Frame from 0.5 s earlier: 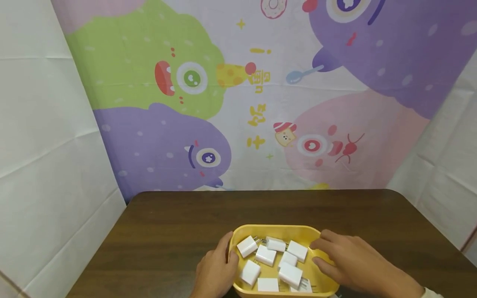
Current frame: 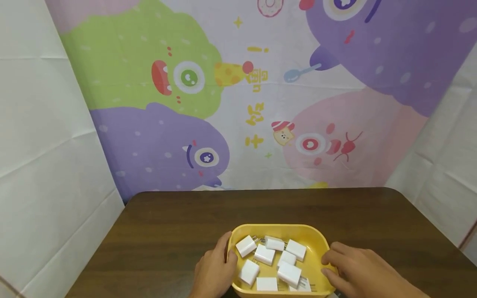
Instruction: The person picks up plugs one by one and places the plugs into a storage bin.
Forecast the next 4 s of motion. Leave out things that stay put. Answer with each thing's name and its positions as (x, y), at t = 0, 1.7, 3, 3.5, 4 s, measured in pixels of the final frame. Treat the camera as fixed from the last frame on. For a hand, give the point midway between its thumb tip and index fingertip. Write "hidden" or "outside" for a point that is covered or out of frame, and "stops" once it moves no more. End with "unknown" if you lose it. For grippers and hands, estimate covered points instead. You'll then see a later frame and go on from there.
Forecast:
right hand: (315, 265) outside outside outside unknown

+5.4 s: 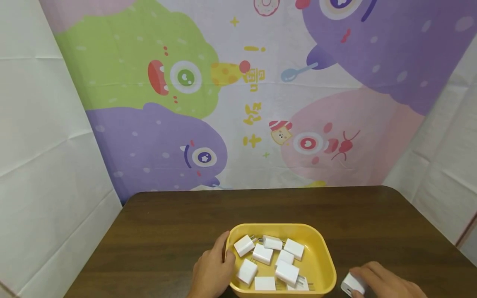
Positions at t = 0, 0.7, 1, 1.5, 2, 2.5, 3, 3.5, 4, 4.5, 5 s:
white USB charger plug: (353, 285) (349, 276) (345, 274) (334, 270) (329, 267) (318, 263) (313, 263) (309, 263) (309, 262) (309, 267) (313, 269)
right hand: (338, 280) (334, 269) (333, 268) (323, 267) (319, 266) (307, 261) (304, 261) stops

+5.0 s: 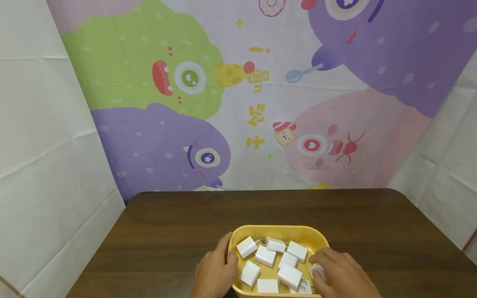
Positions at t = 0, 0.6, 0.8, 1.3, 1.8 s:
right hand: (306, 261) (305, 261) (305, 260) (309, 258) (320, 254)

